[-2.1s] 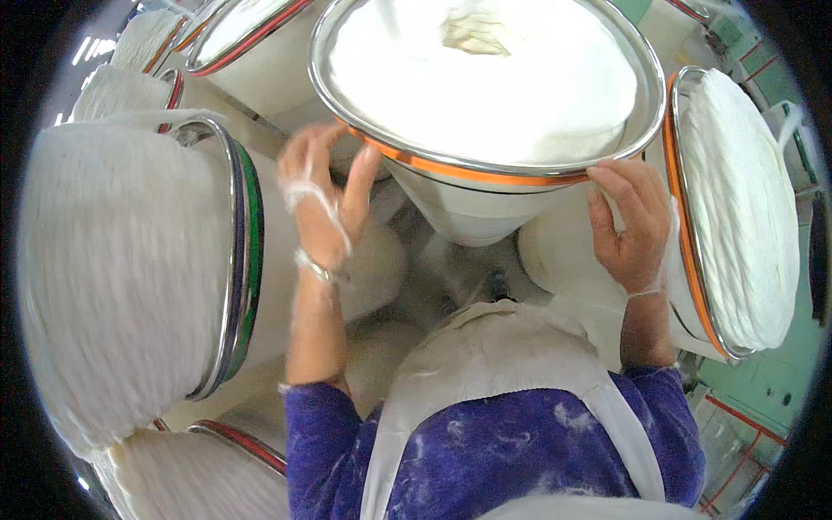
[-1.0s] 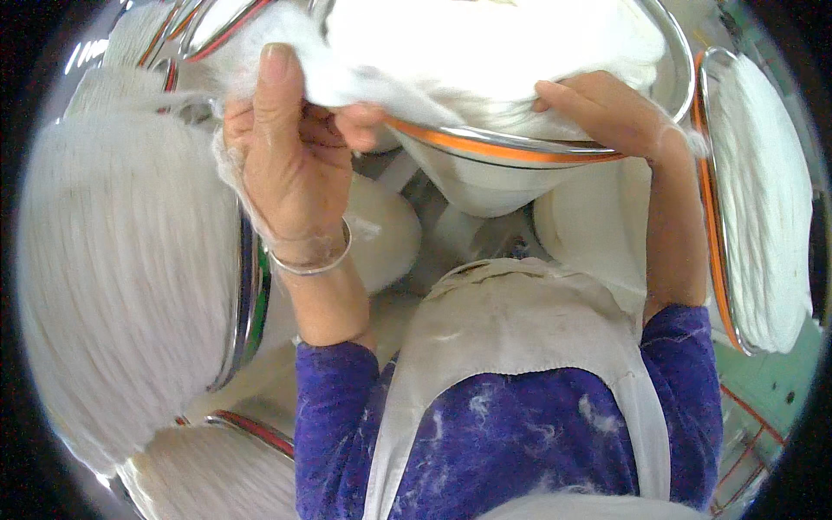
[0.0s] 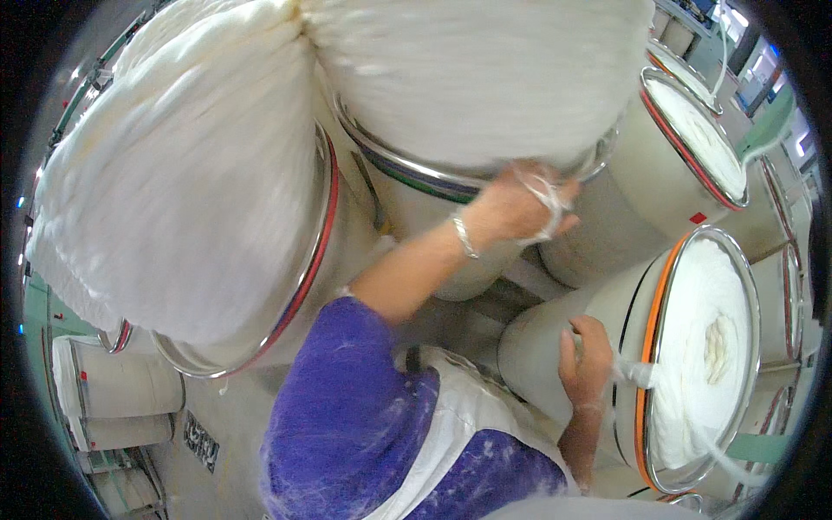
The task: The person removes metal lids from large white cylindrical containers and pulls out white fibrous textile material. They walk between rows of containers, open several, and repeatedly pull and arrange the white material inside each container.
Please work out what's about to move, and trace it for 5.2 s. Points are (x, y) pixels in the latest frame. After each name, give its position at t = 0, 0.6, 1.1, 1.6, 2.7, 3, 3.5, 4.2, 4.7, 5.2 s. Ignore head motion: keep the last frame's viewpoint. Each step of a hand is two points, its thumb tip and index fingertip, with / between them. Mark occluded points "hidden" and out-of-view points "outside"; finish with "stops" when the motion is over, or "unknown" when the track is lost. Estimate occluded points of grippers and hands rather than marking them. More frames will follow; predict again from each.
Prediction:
white can with red-banded metal rim: (650, 175) (650, 175) (650, 175) (650, 175) (666, 155) (683, 150) (718, 158) (672, 145) (652, 156) (678, 166)
short coil of white fiber: (695, 136) (695, 136) (695, 136) (695, 136) (695, 136) (695, 136) (724, 154) (700, 130) (691, 142) (704, 135)
left hand: (569, 222)/(567, 179) (506, 229)/(512, 211) (530, 271)/(536, 259) (584, 217)/(579, 214) (597, 151)/(590, 151) (670, 98)/(667, 106) (688, 162)/(685, 172) (679, 115)/(670, 118) (672, 103)/(663, 100) (682, 152)/(673, 154)
right hand: (566, 335)/(574, 322) (557, 333)/(564, 316) (602, 314)/(615, 305) (620, 303)/(625, 298) (715, 184)/(714, 197) (718, 200)/(715, 218) (702, 155)/(700, 161) (709, 182)/(707, 191) (701, 206)/(702, 217) (699, 173)/(697, 180)

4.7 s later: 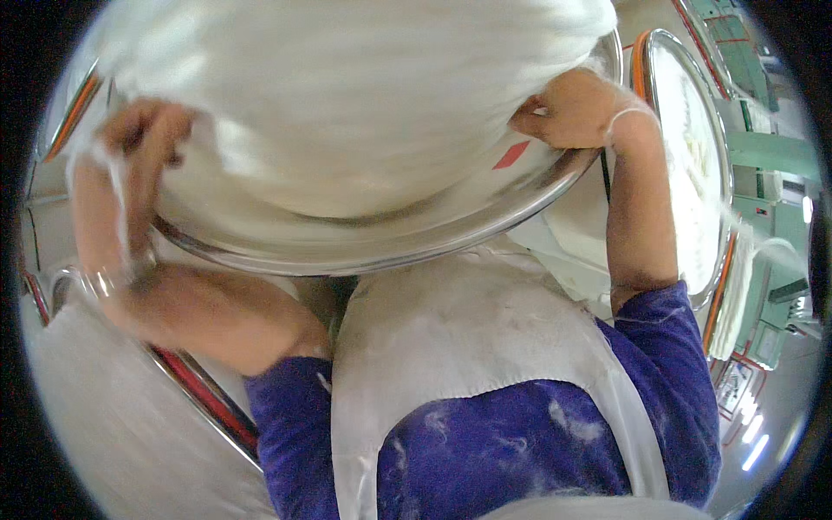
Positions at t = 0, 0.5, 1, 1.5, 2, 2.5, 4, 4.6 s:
white can with red-banded metal rim: (377, 221) (341, 181) (330, 157) (378, 236) (370, 145) stops
short coil of white fiber: (364, 78) (349, 62) (402, 1) (391, 54) (446, 126) (381, 20) (398, 108) outside
left hand: (188, 107)/(175, 130) (430, 177)/(395, 173) (451, 130)/(435, 123) (284, 83)/(261, 75) (254, 170)/(236, 136) (397, 233)/(364, 205) (235, 141)/(201, 141) (422, 149)/(404, 132)
right hand: (528, 122)/(536, 116) (480, 107)/(476, 102) (505, 51)/(498, 59) (547, 299)/(553, 271) (538, 214)/(528, 196) (355, 174)/(340, 144) (482, 159)/(462, 132) (384, 115)/(375, 112)

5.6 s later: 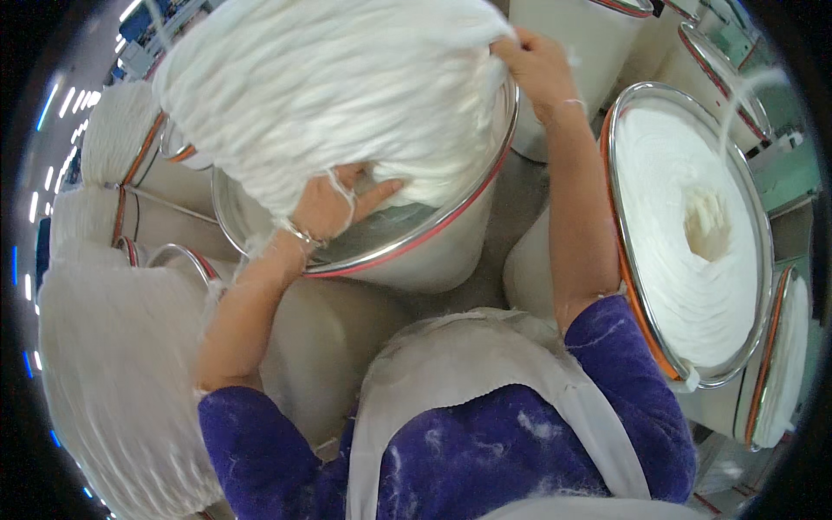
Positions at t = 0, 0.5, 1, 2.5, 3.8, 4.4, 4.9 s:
short coil of white fiber: (338, 97) (356, 120) (370, 136) (320, 401) stops
long white fiber strand: hidden hidden hidden hidden hidden (93, 279) (126, 245)
left hand: (399, 189)/(370, 167) (385, 186)/(361, 180) (387, 238)/(368, 241) (260, 356)/(220, 351) (261, 376)/(210, 365) (269, 387)/(211, 375) (269, 383)/(223, 366)
right hand: (489, 44)/(502, 35) (619, 177)/(607, 164) (553, 293)/(548, 261) (488, 356)/(478, 345) (409, 401)/(392, 390) (60, 319)/(62, 272) unknown

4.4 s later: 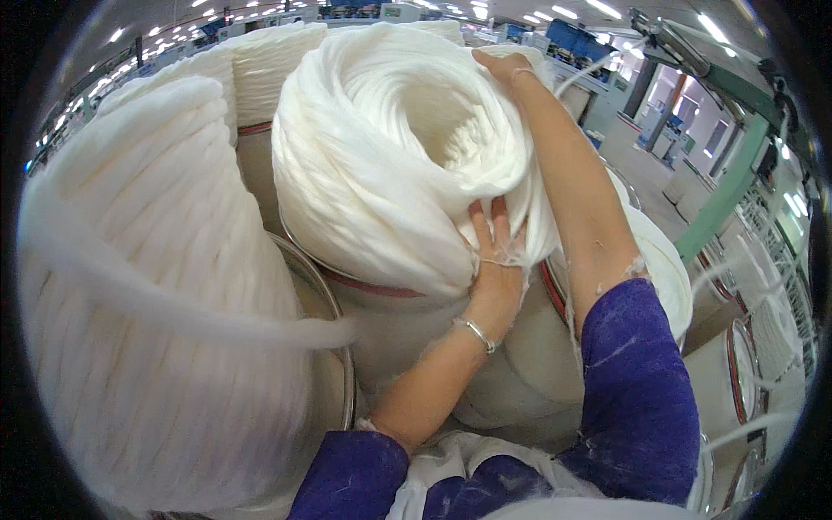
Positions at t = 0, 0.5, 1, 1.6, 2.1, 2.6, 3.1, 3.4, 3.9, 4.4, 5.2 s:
long white fiber strand: (501, 97) (530, 133) (556, 273) (479, 308) (454, 332) (458, 368) (493, 374) (477, 382) (450, 368) (485, 387) (512, 384)
left hand: (519, 258)/(525, 215) (510, 257)/(519, 223) (544, 354)/(530, 299) (518, 284)/(534, 292) (487, 450)/(474, 434) (500, 443)/(501, 438) (566, 428)/(567, 408) (593, 460)/(584, 469) (608, 449)/(606, 427) (652, 414)/(649, 420) (630, 418)/(627, 427)
right hand: (476, 57)/(497, 63) (590, 68)/(579, 67) (496, 353)/(545, 287) (527, 350)/(490, 352) (553, 420)/(548, 416) (558, 453)/(555, 447) (567, 467)/(573, 453) (549, 487)/(563, 474) (566, 488)/(557, 482) (580, 493)/(581, 484) (615, 466)/(606, 454)

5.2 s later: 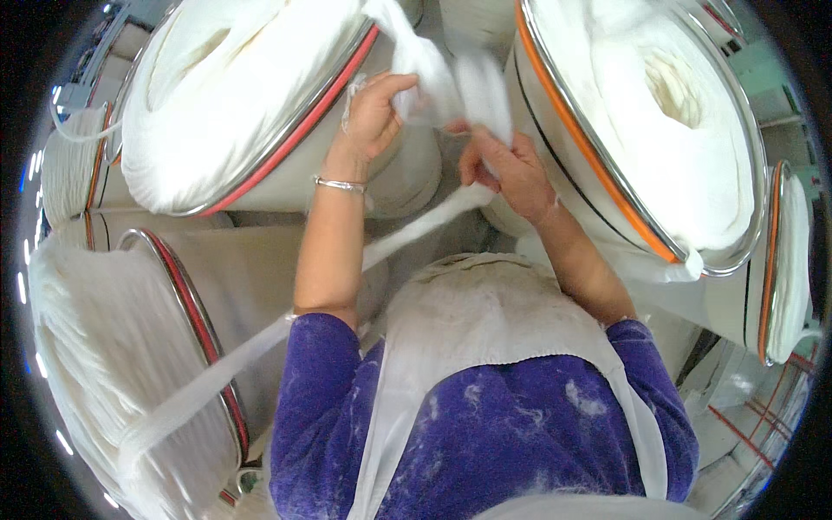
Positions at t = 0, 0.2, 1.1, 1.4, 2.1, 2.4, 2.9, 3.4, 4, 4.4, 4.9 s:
long white fiber strand: (266, 338) (256, 346) (268, 343) (264, 317) (264, 355) (255, 347) (264, 309) (240, 346) (230, 350) (227, 354) (262, 356)
thin wooden stick: hidden hidden hidden hidden hidden hidden hidden (458, 137) (444, 24) (436, 51) hidden
left hand: (405, 72)/(425, 74) (398, 60)/(436, 58) (404, 84)/(406, 70) (390, 94)/(391, 80) (413, 97)/(415, 78) (423, 102)/(422, 69) (427, 80)/(438, 66) (423, 70)/(438, 61) (433, 98)/(431, 96) (428, 107)/(445, 94) (439, 68)/(426, 54)
right hand: (477, 126)/(450, 131) (447, 127)/(423, 142) (439, 240)/(436, 232) (443, 304)/(442, 303) (439, 265)/(434, 257) (427, 239)/(434, 235) (432, 222)/(438, 223) (472, 121)/(462, 118) (422, 28)/(433, 33) (416, 35)/(440, 45) (425, 19)/(445, 41)

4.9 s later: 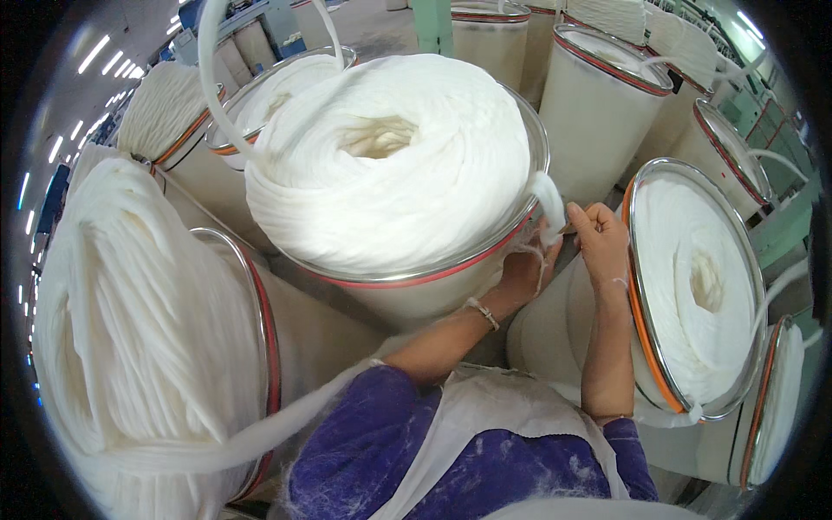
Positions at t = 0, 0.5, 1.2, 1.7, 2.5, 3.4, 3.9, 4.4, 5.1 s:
long white fiber strand: (293, 419) (288, 418) (339, 366) (504, 203) (485, 466) stops
thin wooden stick: hidden hidden hidden hidden hidden outside outside outside (643, 508)
left hand: (557, 243)/(548, 225) (553, 243)/(547, 236) (547, 233)/(552, 220) (528, 225)/(557, 218) (662, 434)/(637, 385) unknown
right hand: (573, 207)/(579, 229) (562, 193)/(577, 211) (560, 203)/(562, 202) (525, 223)/(554, 211) (634, 424)/(639, 391) outside outside (486, 505)/(475, 514) (662, 461)/(650, 466)

